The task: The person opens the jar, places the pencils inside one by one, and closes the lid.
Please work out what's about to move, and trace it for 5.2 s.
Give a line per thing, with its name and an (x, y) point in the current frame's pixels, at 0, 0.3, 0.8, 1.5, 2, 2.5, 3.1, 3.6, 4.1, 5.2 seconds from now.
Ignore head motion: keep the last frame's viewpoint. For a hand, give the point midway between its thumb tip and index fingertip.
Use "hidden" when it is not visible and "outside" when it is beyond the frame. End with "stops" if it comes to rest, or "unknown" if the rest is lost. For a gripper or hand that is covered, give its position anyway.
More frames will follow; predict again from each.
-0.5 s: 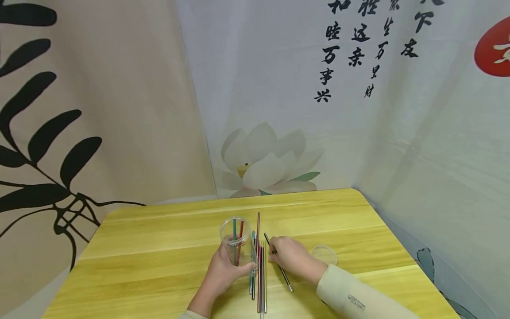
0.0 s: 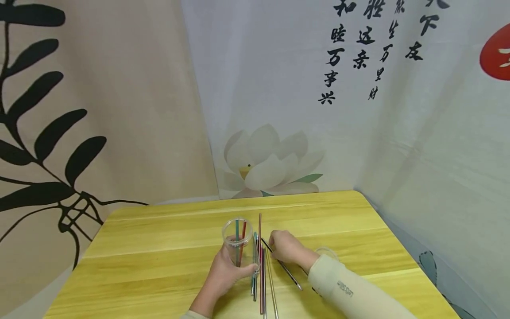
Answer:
black pencil: (282, 264) (284, 268) (269, 237) (256, 215) (249, 214) (240, 204) (233, 242) stops
right hand: (266, 251) (268, 253) (263, 224) (250, 194) (248, 193) (238, 181) (225, 219) (270, 240) (276, 249) (271, 227)

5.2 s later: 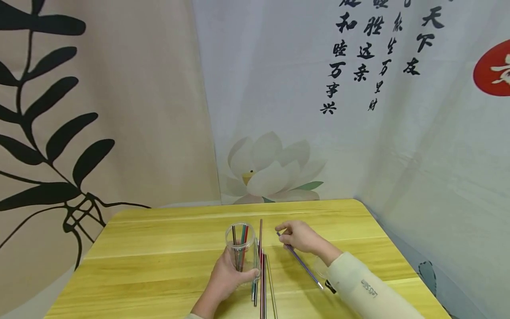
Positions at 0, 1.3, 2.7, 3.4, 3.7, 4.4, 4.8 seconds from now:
purple pencil: (300, 261) (255, 227) (249, 241) (247, 237) (246, 238) (240, 244) (245, 245)
right hand: (273, 232) (255, 203) (234, 235) (233, 232) (233, 233) (243, 222) (246, 247)

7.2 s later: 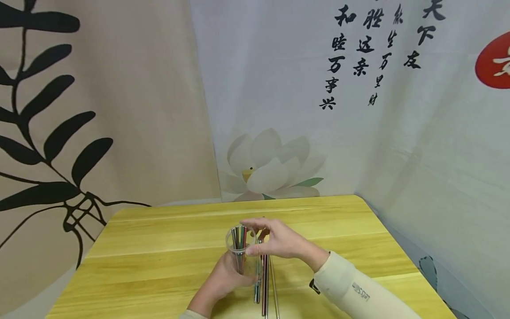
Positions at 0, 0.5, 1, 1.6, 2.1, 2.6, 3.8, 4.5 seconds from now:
left hand: (251, 264) (249, 261) (242, 252) (240, 256) stops
right hand: (238, 236) (241, 230) (236, 238) (230, 237) (232, 252) (239, 247) (234, 253) (234, 259)

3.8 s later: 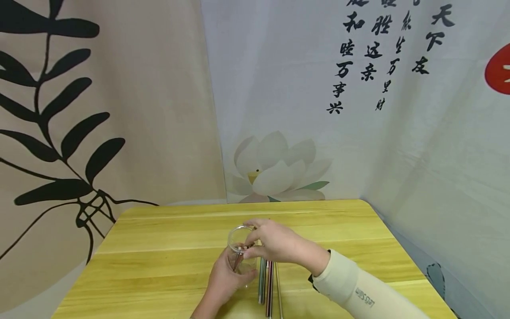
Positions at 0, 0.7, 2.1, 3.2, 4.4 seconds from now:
teal pencil: hidden hidden (244, 250) (267, 218) (270, 255)
right hand: (240, 253) (240, 258) (235, 239) (276, 192) (263, 236)

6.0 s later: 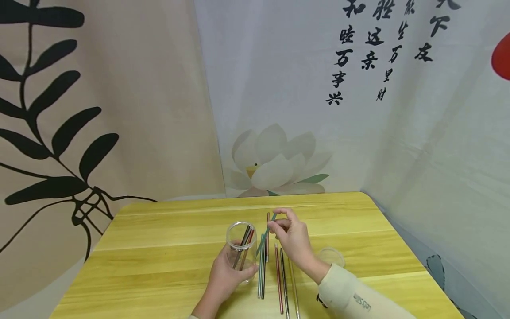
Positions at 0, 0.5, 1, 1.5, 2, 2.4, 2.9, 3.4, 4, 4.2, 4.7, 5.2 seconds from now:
teal pencil: (265, 236) (272, 198) (243, 249) (241, 252) (241, 252) (241, 253) hidden hidden hidden hidden hidden hidden
yellow pencil: (293, 284) (293, 284) (293, 284) (289, 283) (292, 278) (264, 197) (244, 235) (245, 243) stops
right hand: (266, 217) (289, 181) (254, 224) (278, 249) (278, 238) (275, 182) (247, 222) (242, 228) (242, 230) (241, 230) (251, 209) (251, 239)

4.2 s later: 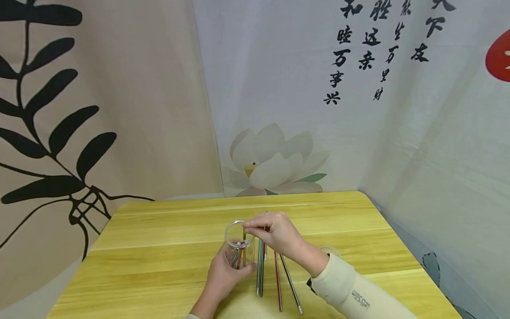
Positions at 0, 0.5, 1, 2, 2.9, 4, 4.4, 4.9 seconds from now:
dark blue pencil: (262, 266) (262, 266) (262, 266) (260, 265) (259, 264) (263, 263) (259, 259) (277, 226)
right hand: (240, 229) (249, 207) (249, 238) (253, 250) (253, 254) (251, 251) (253, 237) (266, 202)

